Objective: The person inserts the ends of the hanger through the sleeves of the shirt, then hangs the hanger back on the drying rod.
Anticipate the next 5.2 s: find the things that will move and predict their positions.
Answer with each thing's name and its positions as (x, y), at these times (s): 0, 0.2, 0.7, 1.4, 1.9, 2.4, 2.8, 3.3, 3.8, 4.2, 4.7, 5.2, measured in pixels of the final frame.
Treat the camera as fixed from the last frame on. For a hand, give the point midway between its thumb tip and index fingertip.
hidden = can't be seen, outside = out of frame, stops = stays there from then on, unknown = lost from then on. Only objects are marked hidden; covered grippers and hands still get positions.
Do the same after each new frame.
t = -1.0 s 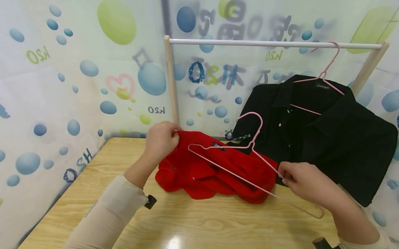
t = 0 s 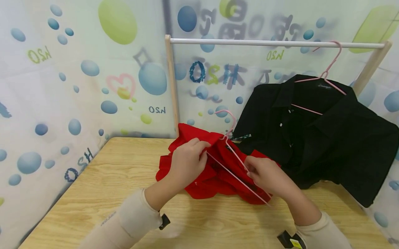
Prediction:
pink wire hanger: (226, 138) (228, 138) (229, 137) (223, 140) (220, 138) (215, 127) (216, 126) (215, 127) (214, 128) (214, 126) (215, 124) (211, 125)
red short-sleeved shirt: (216, 170) (217, 169) (217, 171) (217, 172) (218, 170) (218, 166) (221, 165) stops
left hand: (204, 150) (207, 154) (212, 140) (210, 144) (208, 140) (204, 131) (203, 131) (201, 134) (200, 139) (202, 138) (202, 136) (198, 133)
right hand: (244, 173) (246, 171) (251, 167) (246, 168) (258, 162) (269, 159) (279, 154) (280, 151) (253, 150) (234, 155) (220, 164) (237, 150)

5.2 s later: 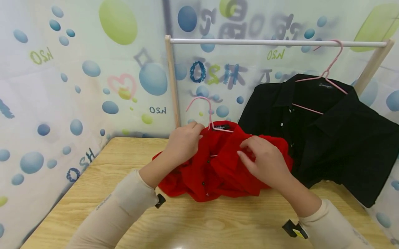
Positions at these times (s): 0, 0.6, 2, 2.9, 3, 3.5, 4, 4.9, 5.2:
pink wire hanger: (211, 124) (215, 125) (221, 121) (233, 122) (235, 122) (243, 117) (257, 111) (271, 93) (272, 83)
red short-sleeved shirt: (221, 164) (221, 163) (221, 162) (226, 162) (226, 162) (229, 160) (235, 156) (245, 148) (247, 143)
left hand: (198, 133) (202, 134) (191, 130) (197, 132) (195, 130) (186, 121) (174, 110) (172, 100) (172, 100)
right hand: (237, 150) (243, 141) (260, 143) (265, 147) (266, 147) (275, 146) (287, 141) (299, 126) (300, 117)

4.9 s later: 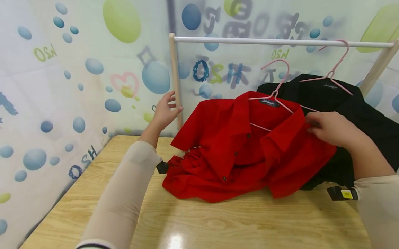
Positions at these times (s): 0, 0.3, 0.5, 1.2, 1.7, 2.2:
pink wire hanger: (276, 93) (277, 83) (277, 76) (270, 55) (265, 62) hidden
red short-sleeved shirt: (248, 148) (250, 143) (251, 139) (250, 130) (249, 135) hidden
right hand: (303, 127) (305, 118) (307, 110) (304, 89) (300, 92) unknown

